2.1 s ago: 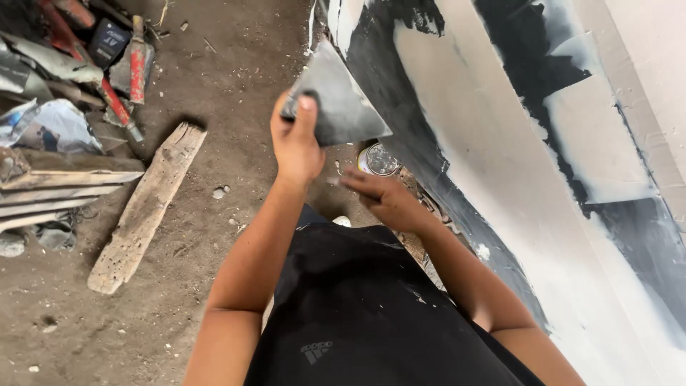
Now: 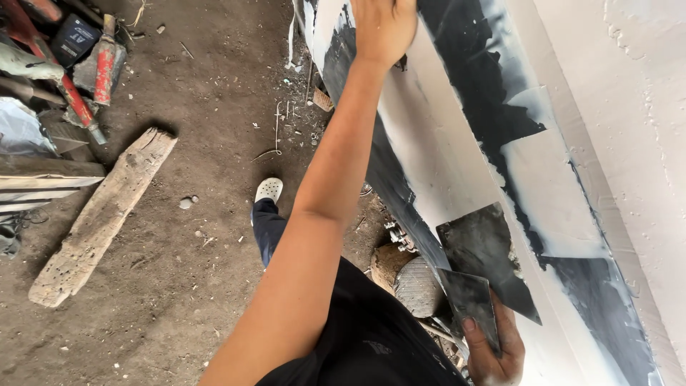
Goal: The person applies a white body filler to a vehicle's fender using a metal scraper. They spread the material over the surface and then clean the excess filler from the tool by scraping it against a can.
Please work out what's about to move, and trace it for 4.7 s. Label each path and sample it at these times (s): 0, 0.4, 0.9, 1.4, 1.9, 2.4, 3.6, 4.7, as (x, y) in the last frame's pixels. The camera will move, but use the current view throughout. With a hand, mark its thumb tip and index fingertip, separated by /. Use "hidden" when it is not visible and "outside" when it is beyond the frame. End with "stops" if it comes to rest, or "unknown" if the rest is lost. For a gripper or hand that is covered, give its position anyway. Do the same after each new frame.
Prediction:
wide trapezoid metal scraper: (488, 255) (429, 173) (176, 19) outside outside outside outside outside
small rectangular metal scraper: (471, 306) (422, 237) (237, 135) outside outside (300, 9) outside outside
left hand: outside (373, 194)/(398, 163) (140, 34)/(170, 23) outside outside outside outside outside
right hand: (471, 320)/(489, 286) (434, 258)/(425, 213) (254, 150)/(239, 109) outside (187, 22)/outside (266, 6)/(302, 7) outside outside

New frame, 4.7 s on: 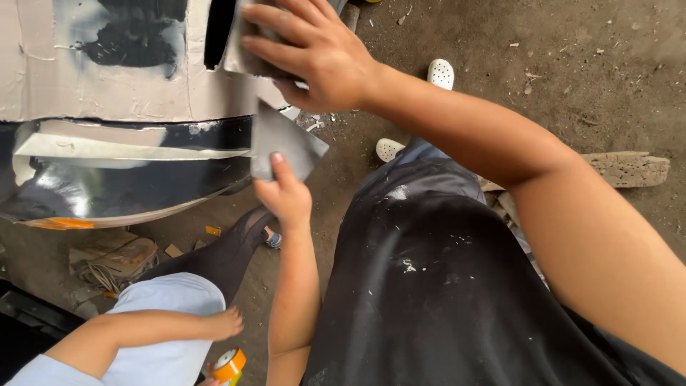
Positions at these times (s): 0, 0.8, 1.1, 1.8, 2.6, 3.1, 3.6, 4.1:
wide trapezoid metal scraper: (282, 145) (238, 143) (306, 145) (301, 142) (281, 87) (268, 124) (276, 126) (286, 84)
small rectangular metal scraper: (257, 43) (328, 96) outside (292, 26) (328, 84) outside (296, 38) (332, 79)
left hand: (283, 153)/(281, 147) (251, 157)/(236, 135) (303, 155)/(297, 141) (297, 154)/(290, 142) (278, 110)/(266, 98) (263, 141)/(255, 135) (270, 141)/(264, 132) (263, 101)/(256, 82)
right hand: (291, 83)/(251, 48) (340, 135)/(313, 117) (289, 2)/outside outside (357, 119)/(319, 102) (304, 9)/outside outside (365, 105)/(317, 68)

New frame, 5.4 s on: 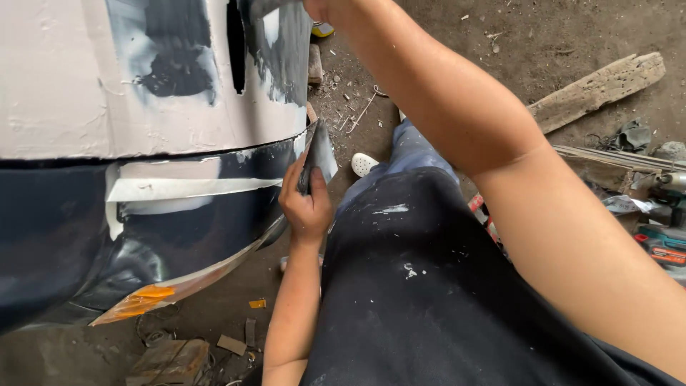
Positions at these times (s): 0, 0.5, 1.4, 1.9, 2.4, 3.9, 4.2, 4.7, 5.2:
wide trapezoid metal scraper: (318, 155) (330, 154) (286, 105) (251, 161) (264, 167) (239, 132) (240, 160) (263, 153) (311, 17)
small rectangular metal scraper: hidden hidden (351, 87) (309, 34) (242, 13) (324, 69) outside outside (388, 6)
left hand: (317, 169)/(309, 153) (325, 169)/(318, 153) (274, 123)/(270, 107) (255, 181)/(244, 165) (258, 179)/(254, 166) (246, 149)/(237, 134) (237, 180)/(231, 164) (258, 175)/(248, 157) (295, 32)/(278, 12)

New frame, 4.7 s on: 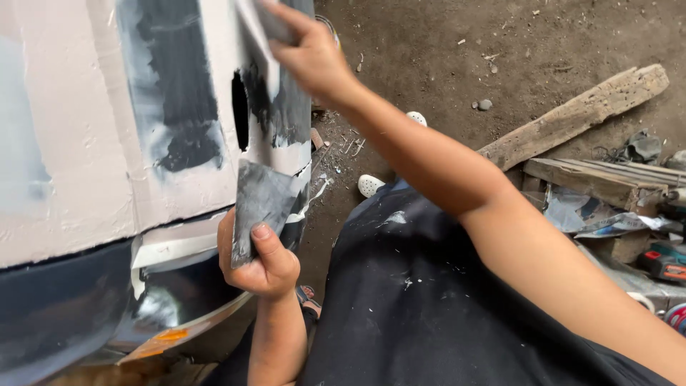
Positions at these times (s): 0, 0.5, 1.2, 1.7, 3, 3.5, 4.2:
wide trapezoid metal scraper: (262, 204) (301, 81) outside outside outside outside outside
small rectangular metal scraper: (263, 27) (365, 73) (403, 50) outside outside outside outside
left hand: (257, 224)/(249, 207) (287, 96)/(272, 78) outside outside outside outside outside
right hand: (268, 59)/(252, 12) (380, 93)/(356, 53) (438, 64)/(399, 39) outside outside outside outside

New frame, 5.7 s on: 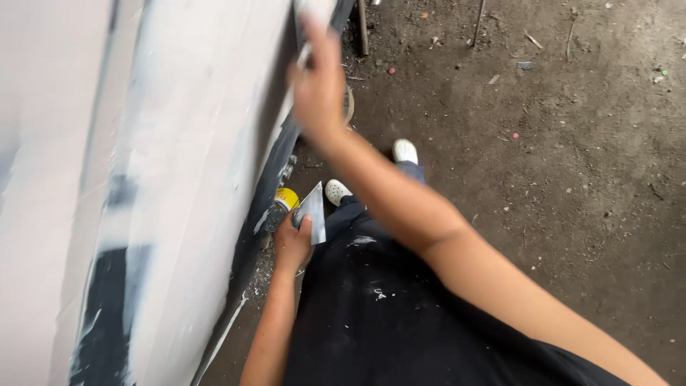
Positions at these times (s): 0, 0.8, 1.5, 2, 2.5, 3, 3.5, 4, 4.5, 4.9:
wide trapezoid metal scraper: (312, 214) (389, 155) (533, 227) outside outside outside outside outside outside outside
small rectangular metal scraper: (305, 32) outside (611, 163) outside outside outside outside outside outside outside
left hand: (309, 215)/(302, 207) (382, 166)/(375, 162) (560, 248)/(532, 254) outside outside outside outside outside outside outside
right hand: (297, 75)/(304, 30) (356, 5)/outside (626, 136)/(597, 161) outside outside outside outside outside outside outside

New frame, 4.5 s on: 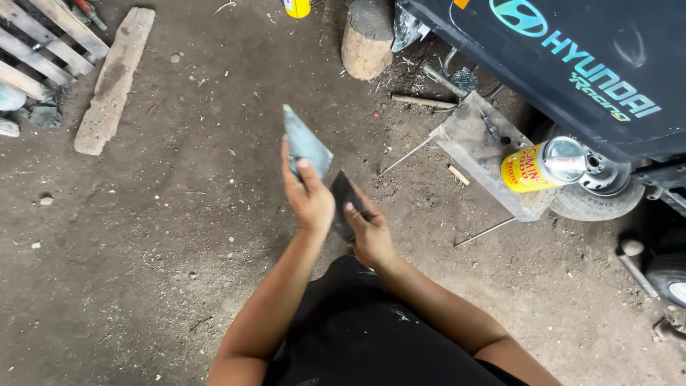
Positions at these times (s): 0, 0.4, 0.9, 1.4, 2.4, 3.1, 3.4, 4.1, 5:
wide trapezoid metal scraper: (305, 147) (315, 154) (329, 205) (321, 182) (331, 176) (346, 179) (287, 129) (323, 152) (301, 184)
small rectangular metal scraper: (345, 204) (359, 192) (348, 169) (363, 215) (359, 177) (368, 150) (353, 211) (346, 179) (338, 217)
left hand: (305, 163)/(291, 143) (310, 154)/(318, 156) (327, 192)/(345, 196) (319, 179)/(337, 185) (311, 173)/(308, 168) (318, 171)/(327, 164) (267, 147)/(254, 126) (307, 172)/(314, 144) (303, 198)/(305, 186)
right hand: (357, 193)/(357, 171) (366, 210)/(368, 187) (367, 186)/(349, 169) (370, 200)/(372, 172) (362, 192)/(361, 161) (391, 178)/(385, 138) (360, 227)/(353, 219) (348, 204)/(331, 190) (342, 204)/(360, 174)

